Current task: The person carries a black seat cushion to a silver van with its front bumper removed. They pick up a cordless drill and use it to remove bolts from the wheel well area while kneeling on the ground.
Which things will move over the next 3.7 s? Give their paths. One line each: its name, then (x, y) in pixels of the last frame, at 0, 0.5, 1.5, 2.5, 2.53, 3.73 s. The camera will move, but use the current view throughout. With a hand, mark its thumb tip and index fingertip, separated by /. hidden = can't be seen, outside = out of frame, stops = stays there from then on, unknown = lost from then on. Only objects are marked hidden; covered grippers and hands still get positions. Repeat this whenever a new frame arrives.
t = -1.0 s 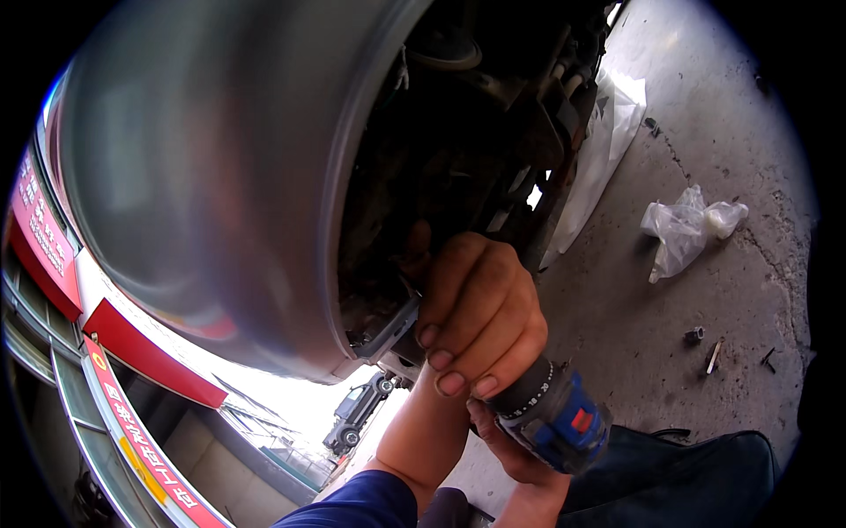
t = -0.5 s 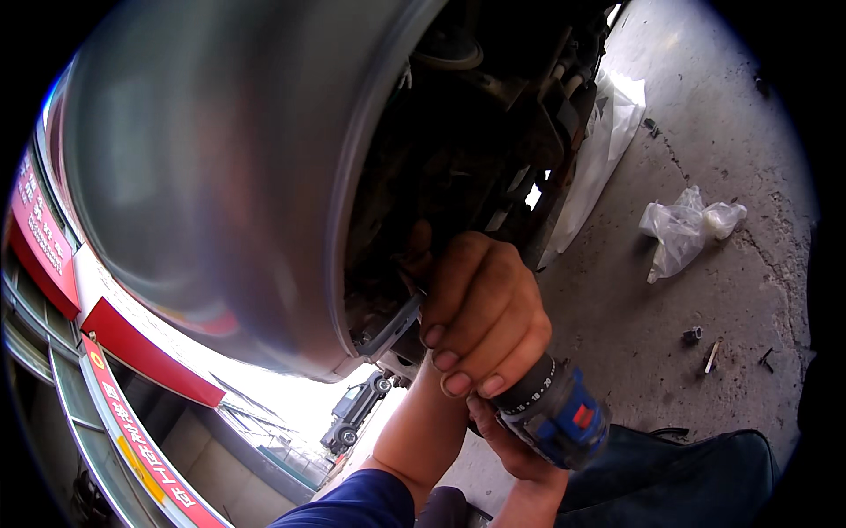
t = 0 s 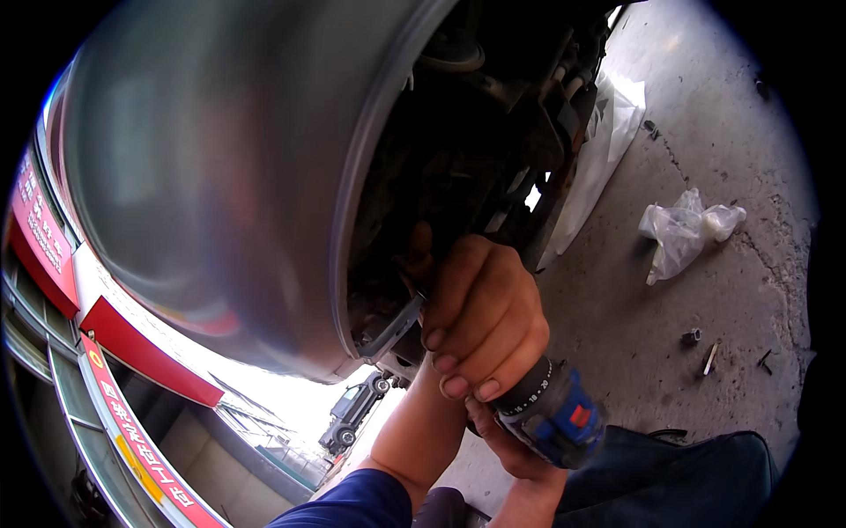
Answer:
blue and black cordless drill: (547, 408) (548, 408) (544, 409) (541, 401) (540, 397) (542, 382)
left hand: (441, 243)/(423, 335) (435, 237)/(428, 336) (436, 235)/(428, 334) (430, 227)/(441, 332) (431, 226)/(445, 332) (407, 303)/(425, 256)
right hand: (459, 426)/(485, 377) (465, 414)/(493, 374) (457, 391)/(476, 349) (462, 410)/(490, 357) (459, 415)/(492, 356) (466, 411)/(487, 371)

